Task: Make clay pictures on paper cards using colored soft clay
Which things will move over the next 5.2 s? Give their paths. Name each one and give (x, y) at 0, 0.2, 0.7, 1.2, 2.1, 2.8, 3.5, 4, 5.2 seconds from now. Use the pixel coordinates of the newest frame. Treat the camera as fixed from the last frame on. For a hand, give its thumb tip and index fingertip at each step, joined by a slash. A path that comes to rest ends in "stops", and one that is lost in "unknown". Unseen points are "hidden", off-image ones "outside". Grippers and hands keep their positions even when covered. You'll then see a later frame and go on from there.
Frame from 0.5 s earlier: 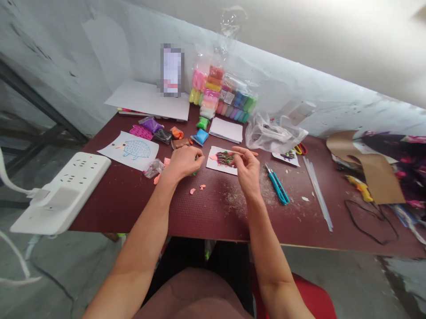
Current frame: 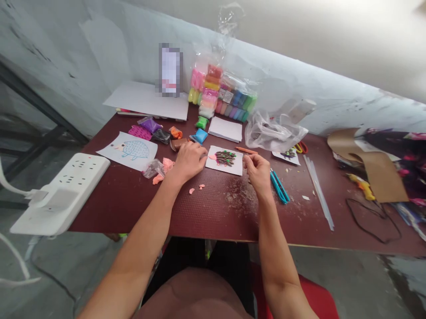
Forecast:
bright green clay lump in wrapper: (186, 162) (182, 158) (182, 158) (194, 163) (200, 161) (201, 160) (182, 159) stops
left hand: (204, 156)/(206, 156) (209, 161)/(209, 162) (209, 162)/(211, 162) (189, 157)/(199, 155) (204, 156)/(213, 155) (206, 164)/(212, 159) (220, 158)/(222, 158) (221, 161)/(220, 160) (230, 157)/(218, 171)
right hand: (244, 156)/(242, 163) (243, 159)/(239, 157) (239, 156)/(239, 160) (217, 168)/(216, 171) (205, 168)/(205, 167) (213, 161)/(211, 163) (225, 160)/(224, 164) (220, 162)/(214, 158) (220, 162)/(219, 165)

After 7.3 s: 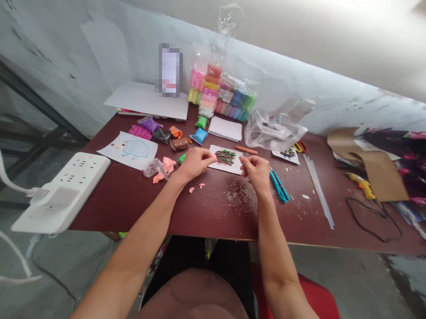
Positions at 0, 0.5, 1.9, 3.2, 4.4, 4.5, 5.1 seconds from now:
left hand: (217, 158)/(213, 163) (208, 160)/(210, 161) stops
right hand: (239, 157)/(240, 164) (238, 159)/(237, 161) (235, 162)/(232, 161) stops

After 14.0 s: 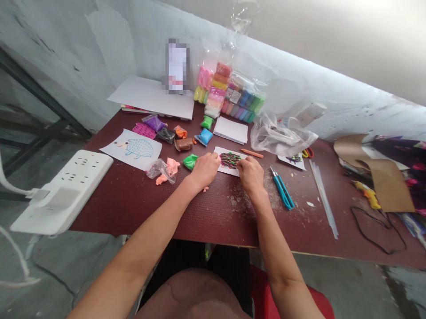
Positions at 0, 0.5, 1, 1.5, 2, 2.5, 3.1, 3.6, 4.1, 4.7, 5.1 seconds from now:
right hand: (239, 164)/(236, 169) (246, 166)/(241, 162) (243, 165)/(239, 165) (246, 165)/(241, 162) (241, 165)/(239, 163) (240, 162)/(238, 166) stops

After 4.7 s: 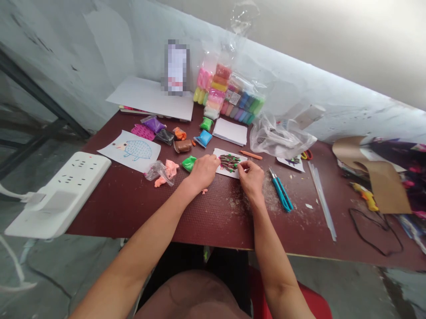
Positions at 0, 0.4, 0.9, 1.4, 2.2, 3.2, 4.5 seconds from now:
left hand: (214, 164)/(216, 167) (214, 163)/(216, 166) (214, 163)/(216, 167) (214, 163)/(216, 166) (215, 162)/(216, 164) (216, 162)/(216, 165) (233, 167)/(232, 171)
right hand: (239, 164)/(237, 167) (239, 167)/(237, 168) (236, 172)/(233, 172) (237, 172)/(234, 173) (236, 168)/(235, 167) (234, 165)/(231, 167) (238, 163)/(233, 166)

